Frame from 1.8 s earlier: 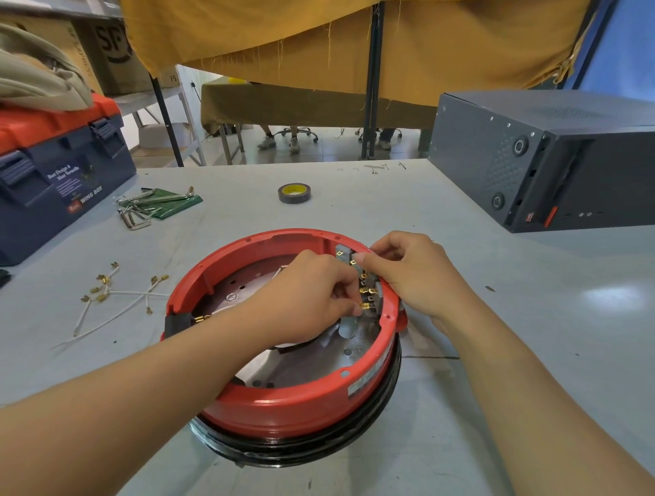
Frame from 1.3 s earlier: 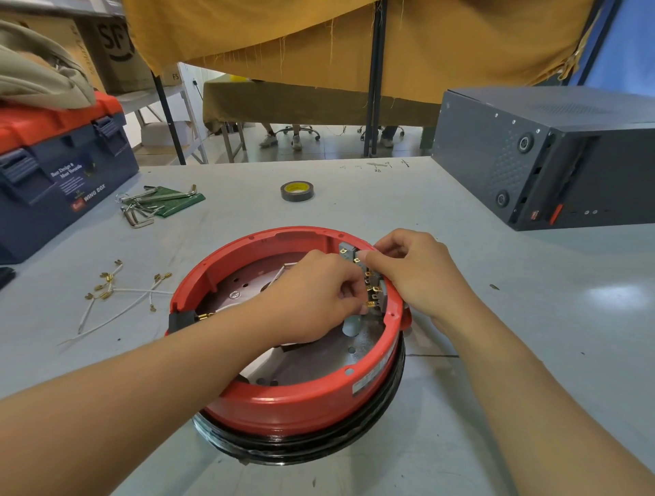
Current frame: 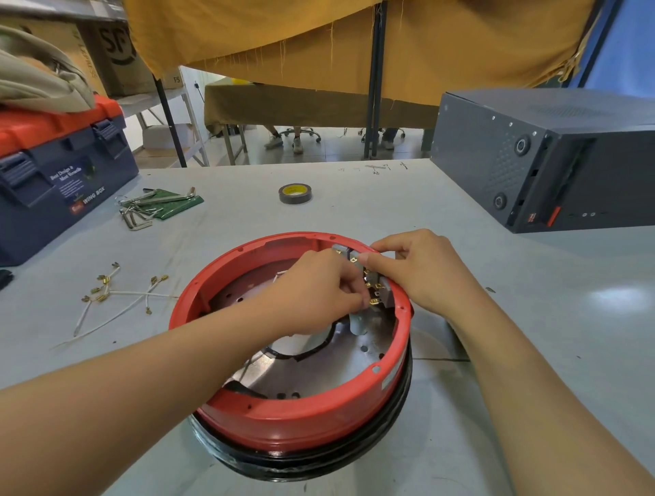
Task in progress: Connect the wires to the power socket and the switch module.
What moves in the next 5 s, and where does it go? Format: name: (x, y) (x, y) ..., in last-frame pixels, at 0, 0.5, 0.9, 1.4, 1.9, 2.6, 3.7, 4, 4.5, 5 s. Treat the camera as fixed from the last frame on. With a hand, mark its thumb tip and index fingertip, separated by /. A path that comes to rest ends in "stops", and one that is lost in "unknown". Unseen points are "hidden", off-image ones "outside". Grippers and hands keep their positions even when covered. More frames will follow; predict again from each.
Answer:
round red and black appliance base: (294, 343) (295, 342) (295, 343) (296, 343) (296, 342) (293, 343) (309, 356) (324, 356) (313, 340) (313, 339)
short white wire with brass ends: (148, 296) (148, 296) (148, 296) (148, 296) (148, 296) (148, 296) hidden hidden (141, 281) (128, 262)
longer white wire with brass ends: (115, 318) (115, 318) (115, 318) (115, 318) (115, 318) (115, 318) (115, 318) (91, 322) (46, 328) (118, 287)
left hand: (365, 296)/(367, 305) (362, 294)/(368, 306) (365, 293)/(369, 307) (366, 294)/(371, 306) (365, 294)/(371, 306) (364, 294)/(365, 303) (243, 257)/(252, 243) (176, 260)/(194, 250) (158, 282)/(164, 274) (151, 263)/(155, 255)
right hand: (359, 249)/(359, 252) (358, 247)/(360, 255) (358, 247)/(360, 253) (359, 248)/(360, 256) (358, 247)/(362, 260) (355, 248)/(362, 260) (348, 255)/(344, 259) (332, 252)/(322, 252) (308, 244)/(297, 243) (307, 243)/(295, 243)

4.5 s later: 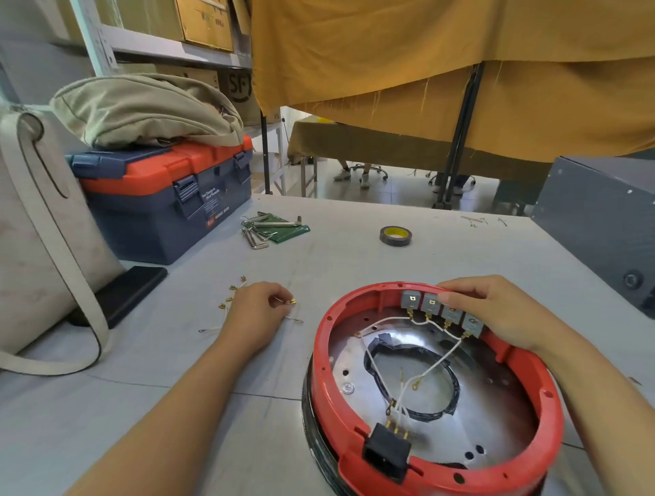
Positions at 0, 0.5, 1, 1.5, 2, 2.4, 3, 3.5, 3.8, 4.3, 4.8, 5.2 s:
round red and black appliance base: (434, 393) (435, 391) (436, 391) (437, 391) (436, 391) (436, 390) (438, 390) (438, 391) (436, 391) (436, 391) (431, 394) (418, 397)
white wire with four brass terminals: (230, 297) (236, 298) (243, 299) (249, 300) (255, 300) (261, 280) (274, 278) (264, 256) (279, 264) (297, 269) (283, 250) (353, 266)
short white wire with brass ends: (283, 302) (283, 284) (282, 313) stops
longer white wire with brass ends: (213, 329) (281, 307) (281, 328) stops
left hand: (286, 303)/(290, 297) (285, 286)/(291, 279) (296, 284)/(303, 273) (247, 304)/(251, 293) (261, 298)/(252, 300) (268, 272)/(265, 270) (271, 263)/(277, 272) (263, 258)/(264, 248) (280, 269)/(276, 253) (300, 270)/(300, 260) (282, 253)/(277, 257) (348, 265)/(349, 266)

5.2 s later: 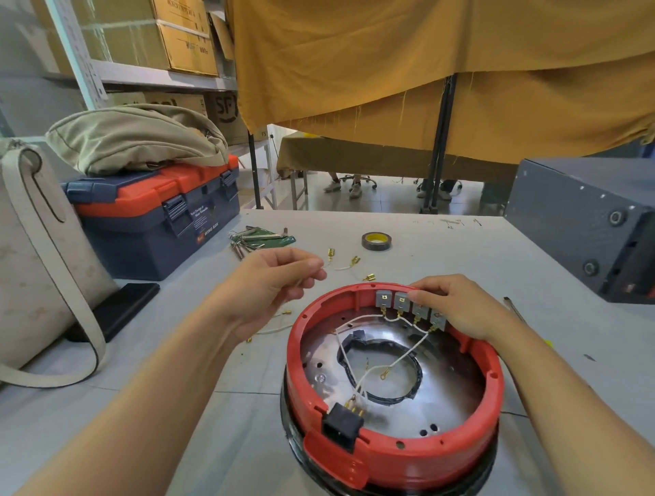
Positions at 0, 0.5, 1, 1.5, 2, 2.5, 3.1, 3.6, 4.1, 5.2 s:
round red and black appliance base: (393, 385) (384, 388) (391, 389) (391, 389) (391, 389) (380, 386) (377, 385) (370, 387) stops
white wire with four brass terminals: (325, 268) (371, 292) (392, 291) (408, 284) (405, 300) (405, 305) (408, 306) (400, 340) (411, 349) (412, 353)
left hand: (320, 267)/(321, 267) (365, 292)/(374, 277) (384, 287)/(384, 275) (395, 283)/(400, 276) (389, 269)/(391, 271) (391, 275)/(390, 273) (410, 282)/(409, 284) (403, 320)/(405, 321) (402, 327)/(412, 329) (409, 325)/(413, 326)
right hand: (408, 291)/(400, 293) (413, 293)/(405, 295) (410, 288)/(399, 262) (414, 271)/(411, 281) (413, 291)/(412, 306) (402, 304)/(389, 285) (424, 308)/(428, 313) (425, 316)/(428, 312) (412, 289)/(395, 302) (415, 286)/(424, 300)

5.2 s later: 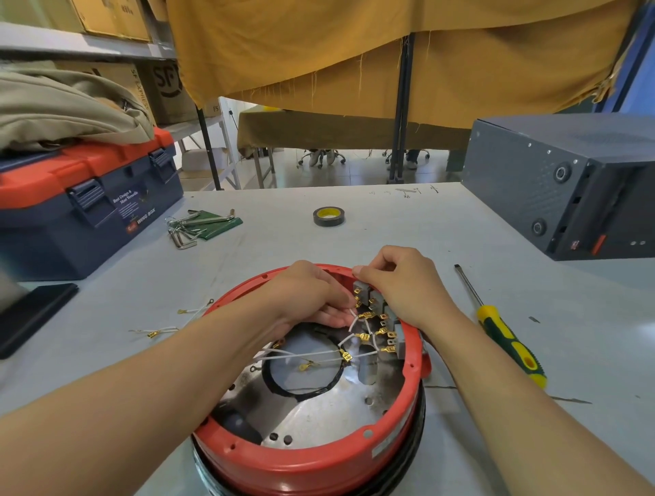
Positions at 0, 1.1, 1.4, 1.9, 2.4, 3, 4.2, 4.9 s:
white wire with four brass terminals: (352, 334) (354, 330) (352, 330) (353, 333) (355, 334) (359, 335) (361, 336) (369, 338)
left hand: (349, 305)/(352, 306) (348, 303)/(351, 302) (359, 313)/(357, 312) (363, 309)/(361, 317) (364, 306)/(361, 316) (363, 310)/(363, 317) (354, 302)/(362, 316) (367, 315)/(371, 319)
right hand: (353, 263)/(364, 277) (355, 262)/(364, 277) (358, 269)/(361, 275) (363, 280)/(359, 276) (364, 279)/(360, 276) (365, 277)/(374, 280) (367, 278)/(377, 286) (367, 279)/(377, 284)

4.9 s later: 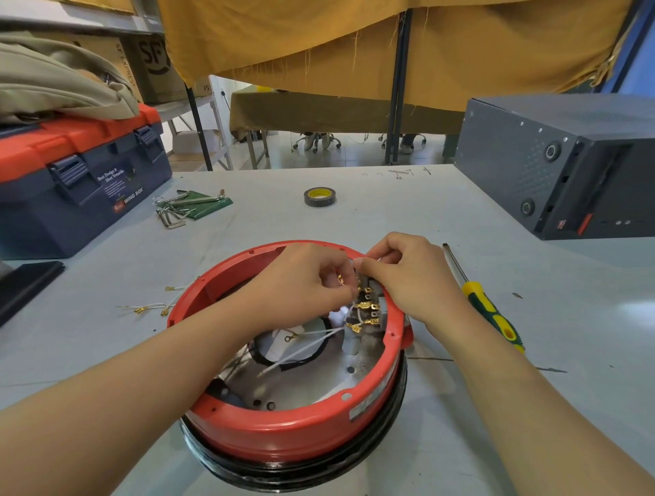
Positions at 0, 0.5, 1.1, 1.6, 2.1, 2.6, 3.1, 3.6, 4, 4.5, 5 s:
left hand: (352, 288)/(356, 292) (366, 306)/(357, 306) (356, 299)/(351, 305) (357, 298)/(349, 304) (359, 299)/(353, 307) (348, 300)/(359, 301) (347, 296)/(356, 302) (352, 295)/(357, 304) (344, 294)/(358, 299) (370, 316)/(369, 316) (360, 314)/(363, 319)

